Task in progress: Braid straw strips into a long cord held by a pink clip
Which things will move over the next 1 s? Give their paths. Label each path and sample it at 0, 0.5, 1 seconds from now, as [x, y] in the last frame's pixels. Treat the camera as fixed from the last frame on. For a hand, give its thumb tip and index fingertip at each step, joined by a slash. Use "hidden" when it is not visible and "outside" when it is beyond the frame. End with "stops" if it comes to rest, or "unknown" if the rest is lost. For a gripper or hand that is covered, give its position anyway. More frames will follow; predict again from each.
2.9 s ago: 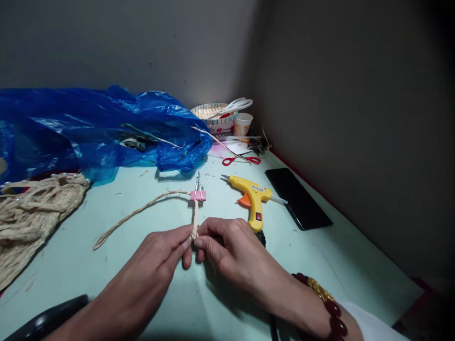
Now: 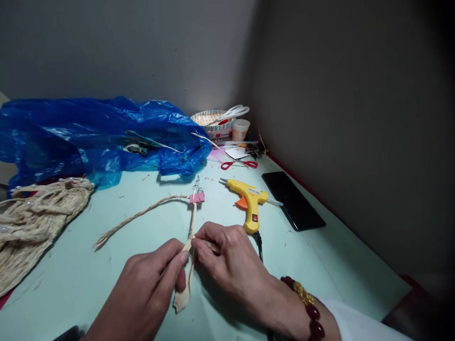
left hand: [191, 251]/[182, 287] [179, 279]/[194, 275] [182, 262]/[186, 253]
right hand: [198, 240]/[198, 255] [196, 246]/[203, 271] [195, 246]/[189, 265]

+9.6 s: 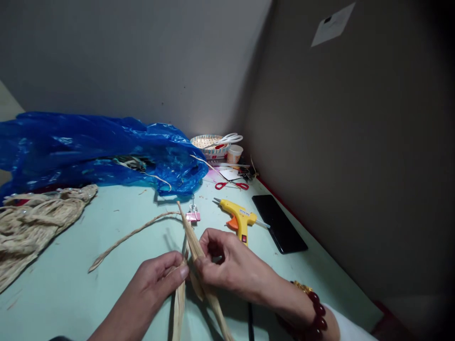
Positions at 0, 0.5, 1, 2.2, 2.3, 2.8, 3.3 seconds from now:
braided straw cord: [186, 242] [186, 240] [185, 239] [187, 240] [188, 240] [183, 241] [189, 233]
wide straw strip: [206, 284] [202, 286] [196, 284] [188, 286] [188, 289] [187, 292] [191, 293]
left hand: [194, 268]/[177, 283] [194, 266]/[188, 282] [195, 275]/[194, 275] unknown
right hand: [198, 268]/[203, 261] [193, 264]/[201, 262] [186, 256]/[195, 263] [183, 273]/[195, 269] [182, 271]/[193, 268] [187, 258]/[192, 248] [182, 270]/[195, 258]

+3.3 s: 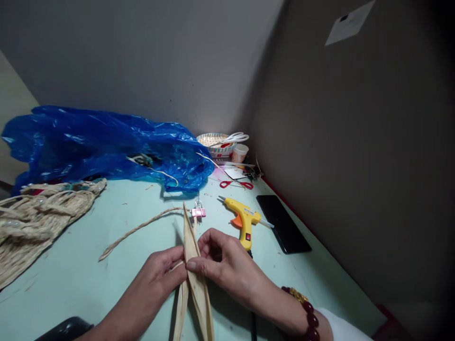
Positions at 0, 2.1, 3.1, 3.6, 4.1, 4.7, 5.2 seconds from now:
wide straw strip: [198, 286] [197, 293] hidden hidden [191, 274] [199, 311] [258, 300]
thin straw sliver: hidden hidden [186, 164] [175, 161] [168, 158] stops
left hand: [202, 265]/[209, 265] [201, 271]/[197, 275] unknown
right hand: [189, 264]/[201, 253] [198, 271]/[210, 273] [191, 160]/[194, 170] unknown

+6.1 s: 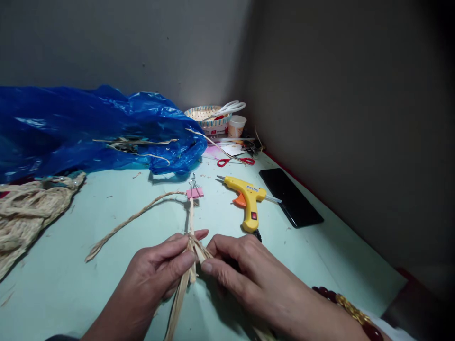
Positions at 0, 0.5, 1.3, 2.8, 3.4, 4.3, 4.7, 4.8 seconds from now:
braided straw cord: [191, 216] [192, 218] [194, 217] [194, 219] [190, 220] [194, 221] [195, 225] [195, 225]
wide straw strip: [252, 325] [278, 317] [213, 260] [250, 322] [208, 261] [205, 259] [198, 322] [205, 333]
left hand: [203, 246]/[208, 235] [205, 250]/[206, 245] [205, 247]/[208, 236] [203, 250]/[201, 247] [206, 255]/[207, 250] [207, 259]/[203, 260] [203, 255]/[211, 250] [204, 257]/[213, 251]
right hand: [206, 257]/[217, 278] [221, 244]/[230, 271] [213, 267]/[223, 296] [207, 264]/[208, 290] [215, 253]/[211, 259] [209, 267]/[213, 287] [192, 270]/[202, 301] [196, 272]/[207, 303]

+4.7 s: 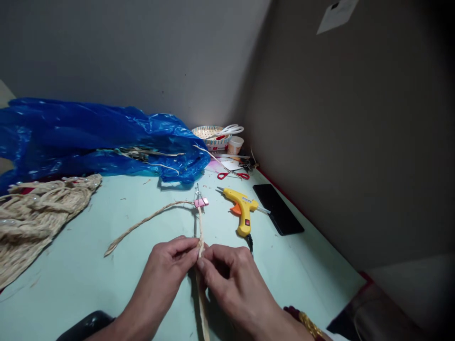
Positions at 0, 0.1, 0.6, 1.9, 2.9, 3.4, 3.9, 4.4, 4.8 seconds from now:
wide straw strip: [202, 298] [207, 306] [203, 255] [215, 256] [253, 312] [202, 257] [198, 267] [194, 278] [224, 322]
left hand: [206, 249]/[212, 246] [207, 250]/[214, 247] [206, 246]/[210, 248] [192, 255]/[196, 245] [203, 266]/[203, 261] [207, 253]/[202, 264] [203, 258]/[192, 279] [208, 259]/[193, 275] [203, 261]/[197, 281]
right hand: [199, 258]/[205, 283] [202, 259]/[209, 285] [198, 274]/[195, 278] [199, 250]/[204, 264] [199, 253]/[204, 261] [206, 257]/[208, 275] [208, 283]/[205, 285] [199, 281]/[201, 286] [199, 258]/[204, 277]

